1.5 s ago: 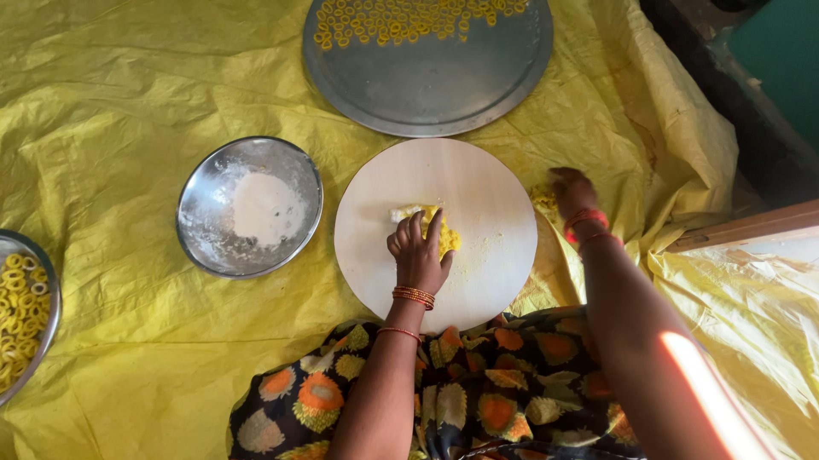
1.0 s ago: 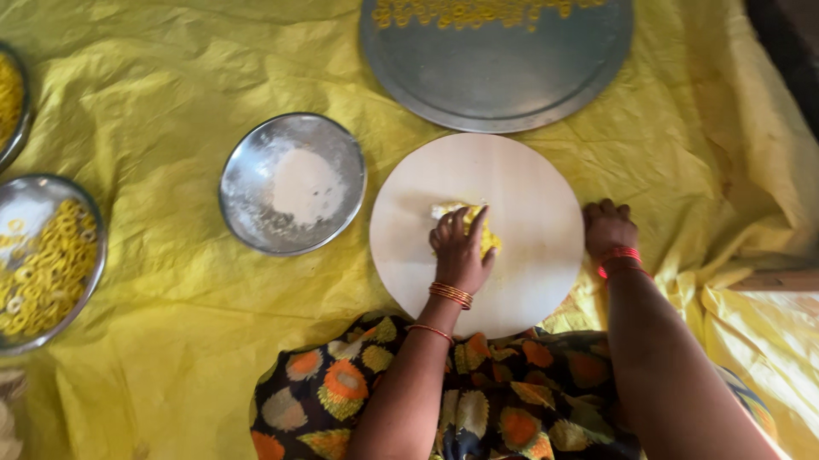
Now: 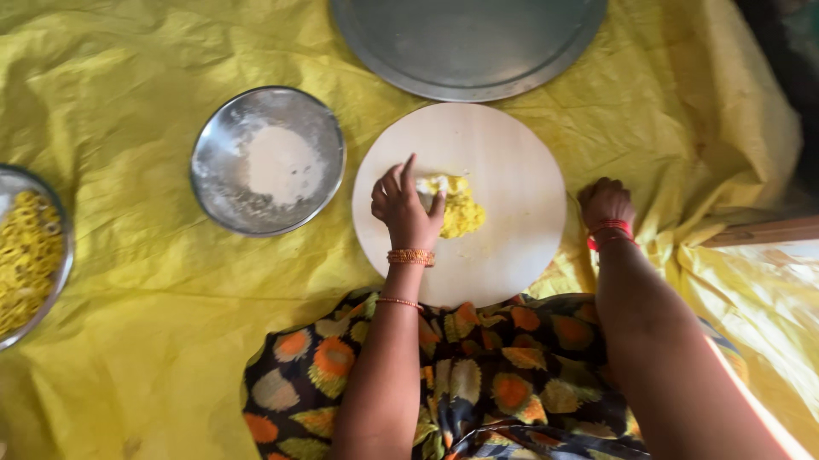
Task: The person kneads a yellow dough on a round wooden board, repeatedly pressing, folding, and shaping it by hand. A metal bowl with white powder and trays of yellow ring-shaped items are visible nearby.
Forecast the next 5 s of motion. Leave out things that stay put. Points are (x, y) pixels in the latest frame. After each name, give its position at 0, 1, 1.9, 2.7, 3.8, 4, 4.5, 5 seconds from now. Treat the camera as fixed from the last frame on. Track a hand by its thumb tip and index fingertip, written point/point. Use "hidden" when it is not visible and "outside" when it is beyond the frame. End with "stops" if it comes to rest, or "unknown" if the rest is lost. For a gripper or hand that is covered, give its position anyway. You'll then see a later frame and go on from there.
large yellow dough lump: (457, 208) (390, 284) hidden hidden (370, 150) (371, 185) (364, 211) (373, 171)
left hand: (442, 191)/(411, 155) (574, 441)/(580, 388) (441, 203)/(436, 179) (375, 177)/(368, 163) (388, 255)/(386, 259) (387, 251)/(385, 255) (385, 249)/(383, 253) (385, 254)/(378, 260)
right hand: (589, 183)/(600, 189) (530, 161)/(534, 147) (411, 223)/(407, 187) (420, 195)/(427, 153) (398, 170)/(418, 146) (401, 229)/(418, 174) (404, 181)/(418, 159) (399, 220)/(415, 201)

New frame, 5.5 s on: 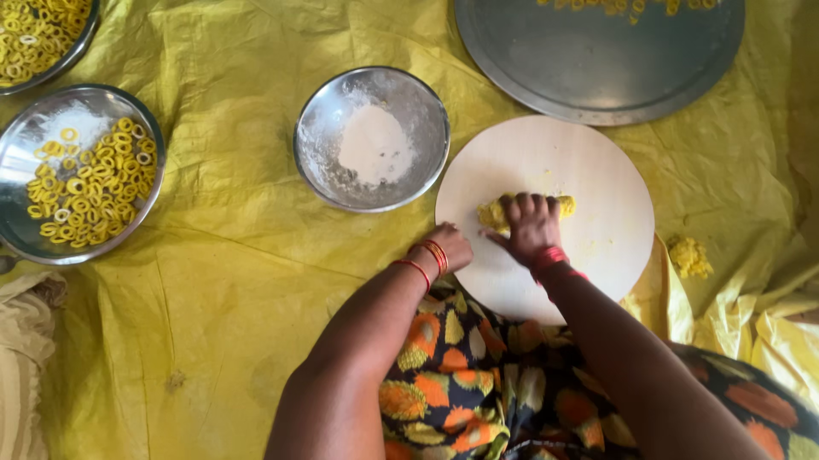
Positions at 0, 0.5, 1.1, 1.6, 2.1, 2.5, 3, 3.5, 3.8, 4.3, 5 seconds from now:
large yellow dough lump: (526, 211) (533, 250) (529, 192) (532, 238) (535, 195) (530, 198) (519, 240) (521, 232) (519, 233) (515, 229) (513, 229)
left hand: (455, 256)/(447, 259) (457, 247)/(453, 249) (451, 255)/(446, 260) (445, 247)/(445, 242) (451, 253)/(447, 256) (449, 249)/(445, 249) (472, 246)/(469, 233) (495, 231)/(496, 227) (483, 222)/(490, 220) (488, 236)/(489, 217) (483, 237)/(489, 217)
right hand: (484, 235)/(507, 203) (490, 268)/(501, 244) (458, 193)/(482, 185) (482, 281)/(493, 247) (465, 200)/(483, 197) (463, 227)/(482, 194) (522, 244)/(522, 218) stops

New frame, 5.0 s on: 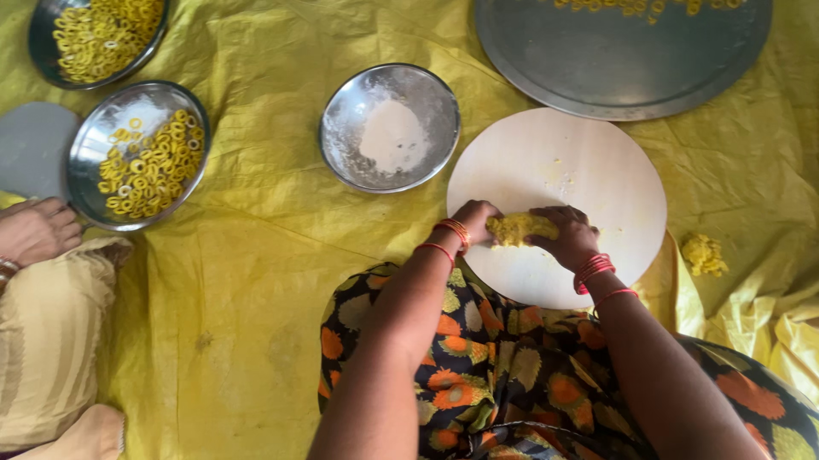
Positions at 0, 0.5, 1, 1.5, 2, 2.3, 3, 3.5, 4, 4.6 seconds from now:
large yellow dough lump: (521, 229) (521, 227) (540, 227) (537, 225) (543, 212) (557, 192) (540, 202) (556, 202) (530, 233) (553, 201)
left hand: (492, 235)/(500, 217) (488, 215)/(496, 212) (540, 254)/(537, 212) (562, 246)/(541, 215) (571, 230)/(543, 205) (541, 268)/(551, 201) (477, 233)/(458, 202) (494, 228)/(483, 198) (505, 279)/(495, 264) (448, 244)/(453, 241)
right hand: (524, 243)/(533, 213) (524, 241)/(533, 211) (533, 241)/(544, 194) (582, 192)/(578, 190) (629, 173)/(611, 175) (634, 174)/(615, 173) (553, 208)/(570, 185) (492, 192)/(507, 172) (548, 202)/(559, 183) (484, 227)/(499, 215)

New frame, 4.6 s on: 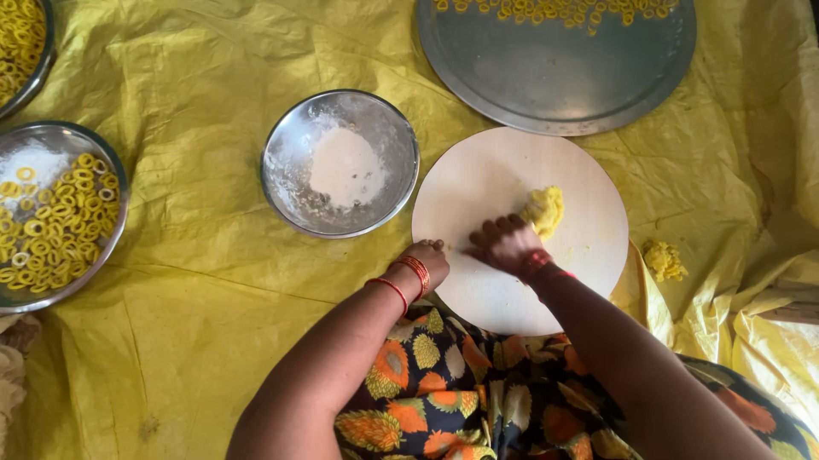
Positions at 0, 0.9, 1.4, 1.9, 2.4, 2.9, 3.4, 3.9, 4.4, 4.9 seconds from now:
large yellow dough lump: (532, 220) (534, 248) (536, 242) (536, 220) (530, 221) (535, 233) (543, 215) (540, 243) (529, 227) (527, 198)
left hand: (427, 272)/(431, 266) (444, 236)/(446, 239) (458, 234)/(454, 226) (508, 213)/(508, 216) (509, 201)/(513, 200) (445, 259)/(455, 240) (445, 266)/(448, 257) (437, 279)/(445, 263) (441, 280)/(442, 270) (442, 272)/(439, 273)
right hand: (465, 252)/(478, 237) (491, 274)/(495, 249) (481, 258)/(494, 229) (534, 223)/(546, 193) (544, 214)/(543, 186) (521, 248)/(545, 214) (493, 205)/(514, 205) (524, 249)/(515, 227) (509, 252)/(521, 213) (481, 190)/(507, 192)

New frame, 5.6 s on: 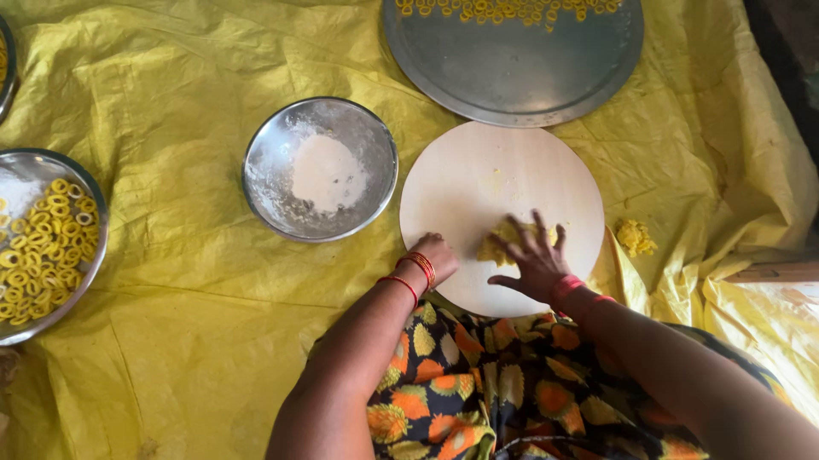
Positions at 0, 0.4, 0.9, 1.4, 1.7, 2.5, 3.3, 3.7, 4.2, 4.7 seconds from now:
large yellow dough lump: (518, 241) (498, 161) (529, 215) (500, 242) (504, 217) (506, 214) (506, 199) (511, 241) (496, 235) (481, 195)
right hand: (492, 277)/(491, 230) (479, 169)/(488, 140) (508, 233)/(512, 202) (478, 263)/(479, 228) (513, 187)/(503, 179) (456, 252)/(468, 204) (446, 203)/(466, 199) (502, 255)/(474, 232) (500, 241)/(506, 203) (466, 199)/(493, 192)

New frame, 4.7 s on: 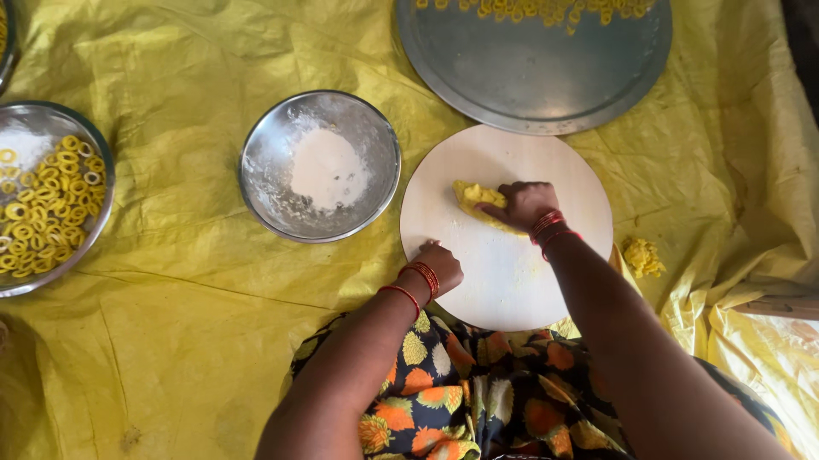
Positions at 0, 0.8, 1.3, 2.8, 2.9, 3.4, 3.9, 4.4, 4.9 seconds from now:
large yellow dough lump: (493, 206) (507, 248) (505, 229) (508, 227) (502, 206) (507, 234) (507, 214) (511, 239) (491, 229)
left hand: (441, 275)/(437, 278) (444, 272)/(442, 268) (436, 281)/(437, 271) (442, 274)/(436, 278) (442, 274)/(436, 278) (438, 267)/(439, 266) (409, 267)/(415, 247) (418, 265)/(424, 242) (411, 271)/(420, 245)
right hand: (478, 209)/(506, 203) (460, 263)/(470, 227) (458, 238)/(483, 221) (494, 255)/(511, 197) (484, 210)/(505, 158) (492, 268)/(502, 215) (439, 231)/(457, 220) (449, 283)/(461, 238) (488, 224)/(483, 212)

